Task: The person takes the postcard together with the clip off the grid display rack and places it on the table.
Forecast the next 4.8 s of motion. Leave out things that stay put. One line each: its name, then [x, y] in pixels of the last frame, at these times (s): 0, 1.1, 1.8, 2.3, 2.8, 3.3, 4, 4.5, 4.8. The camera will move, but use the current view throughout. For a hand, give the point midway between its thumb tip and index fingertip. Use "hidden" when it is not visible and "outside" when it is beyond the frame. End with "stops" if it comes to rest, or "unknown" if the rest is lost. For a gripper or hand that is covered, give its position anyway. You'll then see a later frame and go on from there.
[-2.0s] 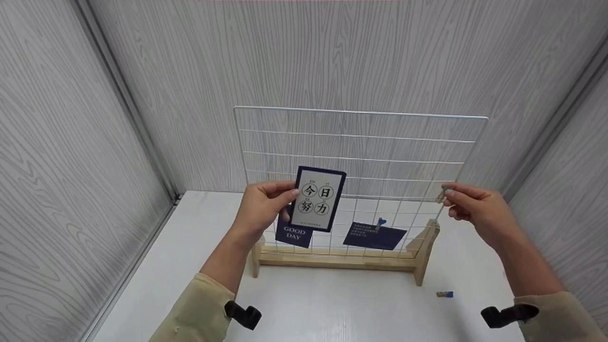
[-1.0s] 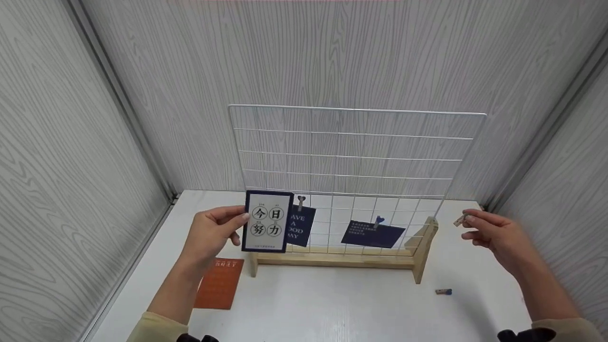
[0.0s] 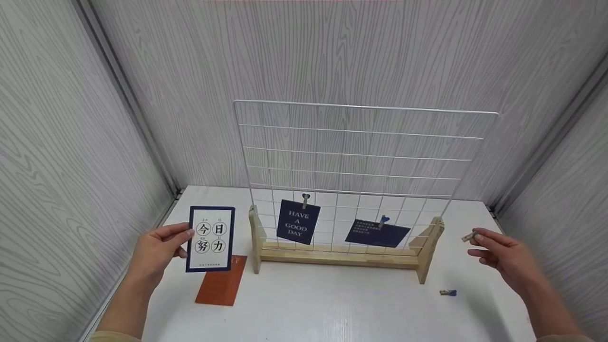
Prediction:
white postcard with navy border and Chinese characters: [210, 238] [187, 257] [182, 268] [181, 273] [181, 277] stops
wooden clip with green heart: [469, 237] [462, 248] [458, 254] [459, 257] [459, 259] [458, 262] [454, 264] stops
left hand: [189, 225] [168, 243] [163, 253] [162, 258] [163, 262] [167, 264] [165, 265] [165, 260] [180, 246]
right hand: [469, 230] [462, 241] [459, 246] [460, 249] [460, 251] [457, 253] [453, 256] [451, 260] [450, 261]

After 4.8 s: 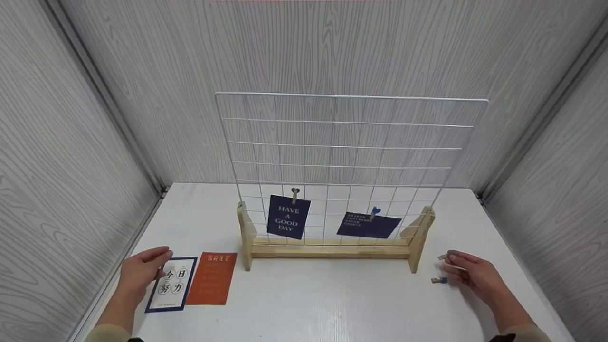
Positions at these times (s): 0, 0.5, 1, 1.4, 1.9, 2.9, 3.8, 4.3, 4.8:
wooden clip with green heart: [444, 256] [443, 257] [442, 263] [439, 265] stops
left hand: [167, 247] [207, 230] [241, 228] [249, 228] [252, 227] [261, 216] [265, 210] [267, 209] [273, 209]
right hand: [441, 250] [440, 249] [438, 252] [435, 254] [441, 253] [424, 218] [333, 206] [303, 200] [289, 194]

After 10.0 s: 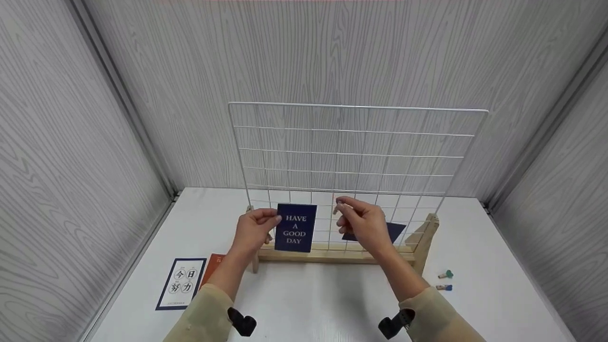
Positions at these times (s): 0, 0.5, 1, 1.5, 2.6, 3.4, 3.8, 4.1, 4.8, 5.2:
navy HAVE A GOOD DAY postcard: [295, 228] [291, 237] [288, 248] [284, 255] [277, 273] [273, 280] [271, 285] [272, 288] [271, 293] [270, 294]
wooden clip with dark gray heart: [337, 207] [354, 216] [377, 225] [395, 234] [432, 253] [447, 261] [453, 266] [456, 267] [458, 271] [459, 272]
left hand: [276, 212] [272, 220] [268, 228] [266, 235] [262, 250] [258, 257] [257, 261] [257, 263] [255, 269] [255, 271]
right hand: [333, 199] [352, 207] [375, 217] [394, 226] [432, 243] [445, 251] [452, 257] [455, 258] [458, 262] [459, 264]

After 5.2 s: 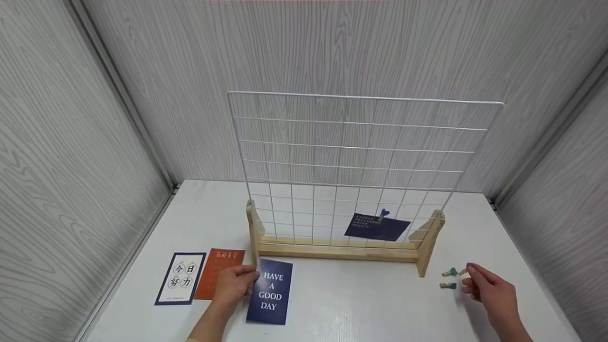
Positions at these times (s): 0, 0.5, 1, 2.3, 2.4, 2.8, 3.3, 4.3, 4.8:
left hand: [254, 266] [253, 269] [255, 269] [255, 268] [255, 268] [255, 267] [253, 265] [265, 253] [289, 242]
right hand: [465, 263] [463, 266] [462, 268] [460, 271] [461, 271] [461, 272] [462, 270] [467, 270] [471, 250]

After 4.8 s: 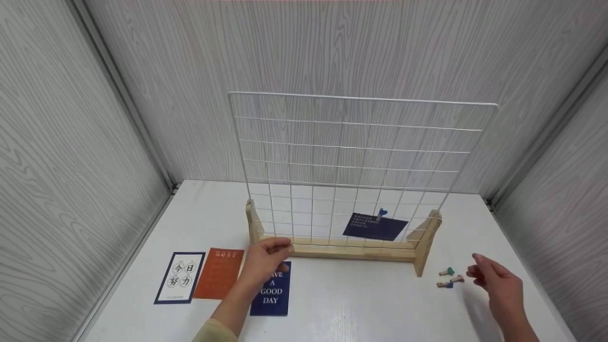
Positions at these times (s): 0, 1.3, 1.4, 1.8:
left hand: [288, 241] [335, 221] [337, 220] [340, 219]
right hand: [467, 249] [393, 209] [391, 209] [383, 208]

